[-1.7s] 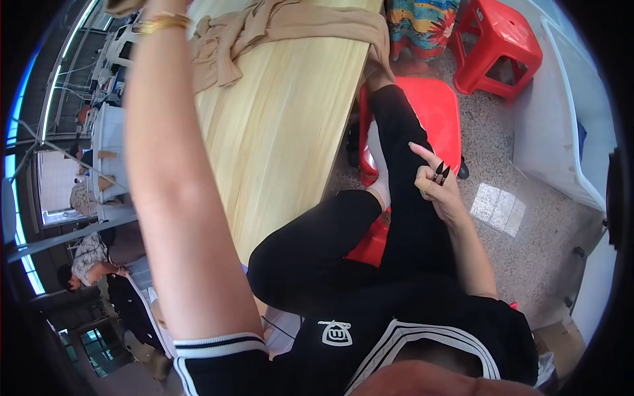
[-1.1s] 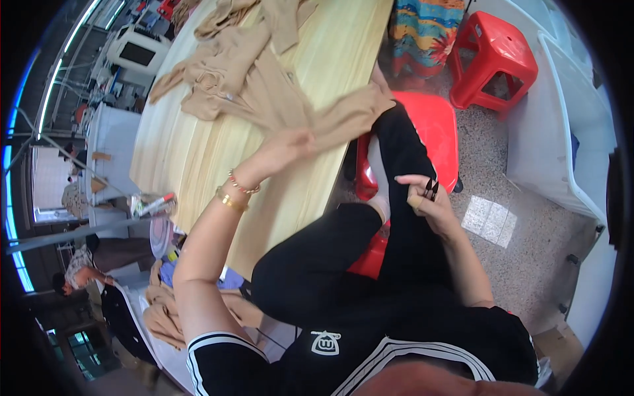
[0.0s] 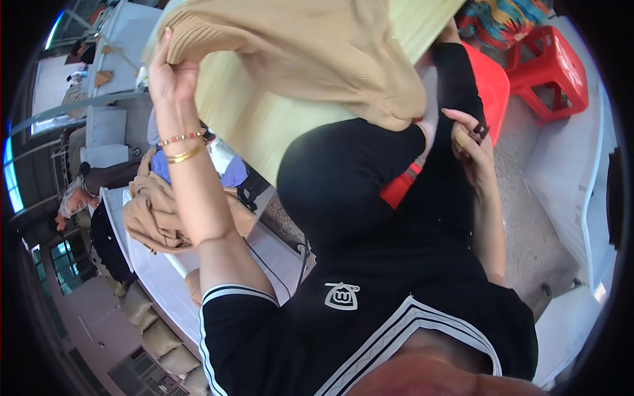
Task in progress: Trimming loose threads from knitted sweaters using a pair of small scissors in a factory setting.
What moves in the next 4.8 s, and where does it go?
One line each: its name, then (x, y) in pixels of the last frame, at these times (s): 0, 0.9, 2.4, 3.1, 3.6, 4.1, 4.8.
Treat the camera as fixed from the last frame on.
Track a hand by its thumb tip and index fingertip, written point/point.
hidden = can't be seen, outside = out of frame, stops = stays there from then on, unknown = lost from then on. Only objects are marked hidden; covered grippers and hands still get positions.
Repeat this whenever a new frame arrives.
tan knitted cardigan: (322, 49) (352, 48) (472, 72) (528, 131) (498, 73) (519, 185) (436, 100)
small black thread snips: (480, 132) (472, 142) hidden hidden hidden hidden hidden
left hand: (174, 29)/(180, 21) (302, 36)/(282, 16) (332, 50)/(339, 16) (462, 125)/(486, 107) unknown

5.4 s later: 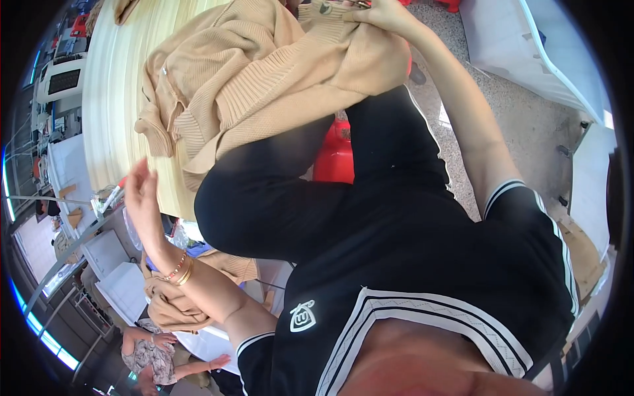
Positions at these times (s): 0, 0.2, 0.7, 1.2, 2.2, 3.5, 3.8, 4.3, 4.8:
tan knitted cardigan: (272, 79) (273, 72) (184, 138) (204, 125) (207, 155) (183, 184) (170, 181) stops
small black thread snips: (361, 5) outside (248, 45) (228, 118) (211, 122) (176, 173) (182, 183) stops
left hand: (155, 172)/(150, 158) (198, 93)/(189, 61) (126, 151)/(132, 123) (191, 165)/(188, 148) (189, 164)/(187, 157) (185, 189)/(181, 184) (186, 190)/(182, 186) (183, 186)/(180, 181) (183, 190)/(178, 186)
right hand: (346, 19)/(349, 11) (335, 13)/outside (224, 86)/(187, 70) (231, 125)/(212, 124) (216, 130)/(195, 129) (187, 174)/(164, 167) (192, 180)/(169, 173) (192, 179)/(175, 177) (199, 179)/(180, 172)

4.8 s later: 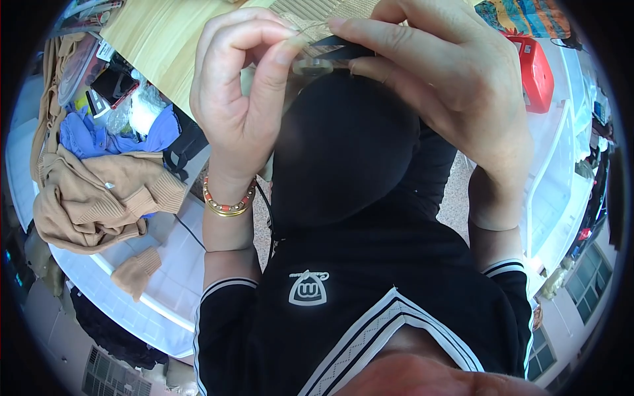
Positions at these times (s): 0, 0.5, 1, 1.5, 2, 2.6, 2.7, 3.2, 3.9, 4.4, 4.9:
tan knitted cardigan: (327, 12) (320, 20) (380, 43) (373, 35) (394, 52) (386, 52) (386, 54) (388, 54) (387, 56) (392, 62) (389, 61)
small black thread snips: (342, 49) (325, 61) (477, 56) (441, 61) (438, 56) (431, 53) (431, 53) (429, 52) (427, 50) (427, 49) (423, 56)
left hand: (277, 46)/(278, 32) (274, 46)/(276, 32) (302, 56)/(296, 42) (306, 25)/outside (366, 35)/(364, 28) (359, 37)/(363, 32) (354, 34)/(359, 29) (358, 38)/(364, 31) (358, 23)/(362, 23) (363, 22)/(367, 20) (368, 19)/(370, 18)
right hand: (380, 71)/(361, 28) (370, 63)/(349, 35) (435, 48)/(439, 9) (431, 68)/(434, 30) (430, 64)/(431, 30) (425, 61)/(423, 30) (424, 60)/(421, 30) (422, 58)/(422, 30) (424, 66)/(425, 31) (433, 69)/(434, 33) (428, 66)/(431, 34)

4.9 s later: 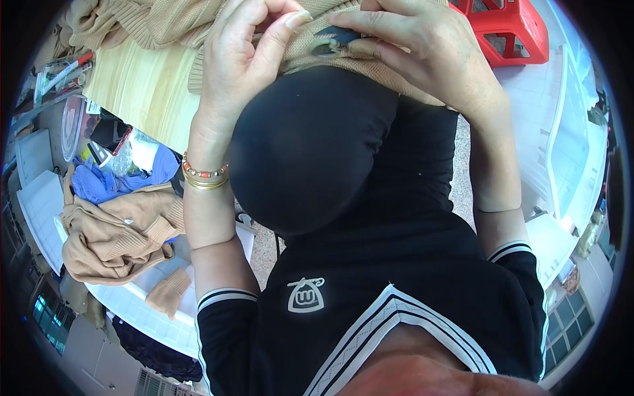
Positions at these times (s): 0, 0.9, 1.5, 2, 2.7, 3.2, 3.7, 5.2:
tan knitted cardigan: (327, 51) outside (299, 34) (289, 38) (269, 55) (271, 57) (260, 63) (270, 62)
small black thread snips: (347, 37) (412, 27) (459, 10) (396, 2) (304, 29) (286, 22) (248, 36) (270, 38)
left hand: (296, 16)/(299, 13) (329, 21)/(313, 18) (134, 69)/(152, 66) (190, 80)/(182, 69) (242, 48)/(233, 41) (249, 36)/(245, 31) (223, 38)/(225, 32) (242, 51)/(231, 47)
right hand: (361, 44)/(343, 10) (400, 40)/(392, 4) (441, 19)/(434, 5) (379, 13)/outside (299, 43)/(282, 24) (281, 33)/(260, 10) (261, 38)/(250, 20) (282, 39)/(267, 21)

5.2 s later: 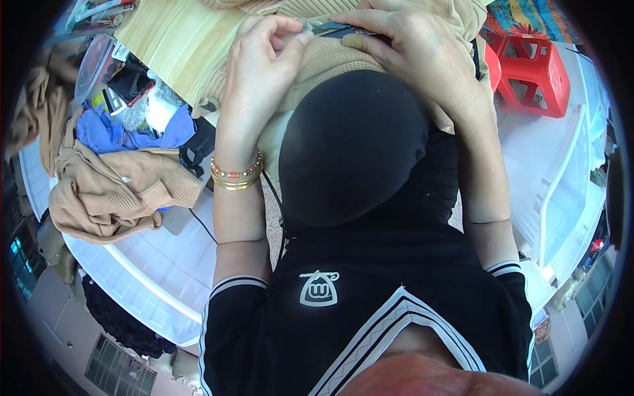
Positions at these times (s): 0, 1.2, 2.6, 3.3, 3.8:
tan knitted cardigan: (332, 54) (339, 48) (344, 54) (354, 50) (355, 53)
small black thread snips: (347, 32) (370, 31) (378, 44) (399, 19) (381, 23)
left hand: (306, 35)/(294, 27) (295, 25)/(304, 33) (328, 21)/(337, 15) (324, 16)/(323, 8) (325, 17)/(320, 10)
right hand: (358, 37)/(348, 15) (375, 39)/(367, 8) (376, 57)/(372, 28) (415, 42)/(406, 2) (394, 42)/(387, 6)

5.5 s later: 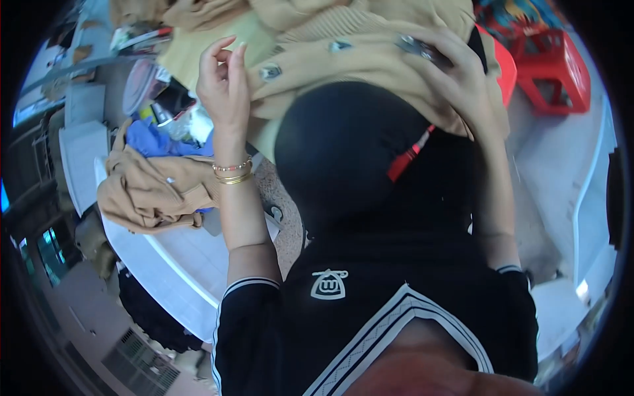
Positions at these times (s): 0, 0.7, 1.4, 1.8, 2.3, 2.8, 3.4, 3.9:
tan knitted cardigan: (362, 54) (377, 66) (367, 69) (367, 69) (372, 65) (377, 66) (381, 69) (396, 68)
small black thread snips: (424, 49) (420, 41) (384, 51) (379, 48) (380, 40) (399, 40) (414, 68) (450, 58)
left hand: (242, 46)/(235, 38) (342, 52)/(331, 50) (344, 52)/(344, 44) (338, 46)/(331, 45) (344, 32)/(336, 33) (342, 39)/(331, 40) (358, 57)/(347, 48) (336, 54)/(335, 44)
right hand: (412, 57)/(410, 32) (412, 49)/(406, 16) (395, 62)/(382, 38) (394, 58)/(381, 34) (387, 50)/(374, 28) (402, 51)/(396, 26) (414, 84)/(408, 59) (435, 62)/(437, 42)

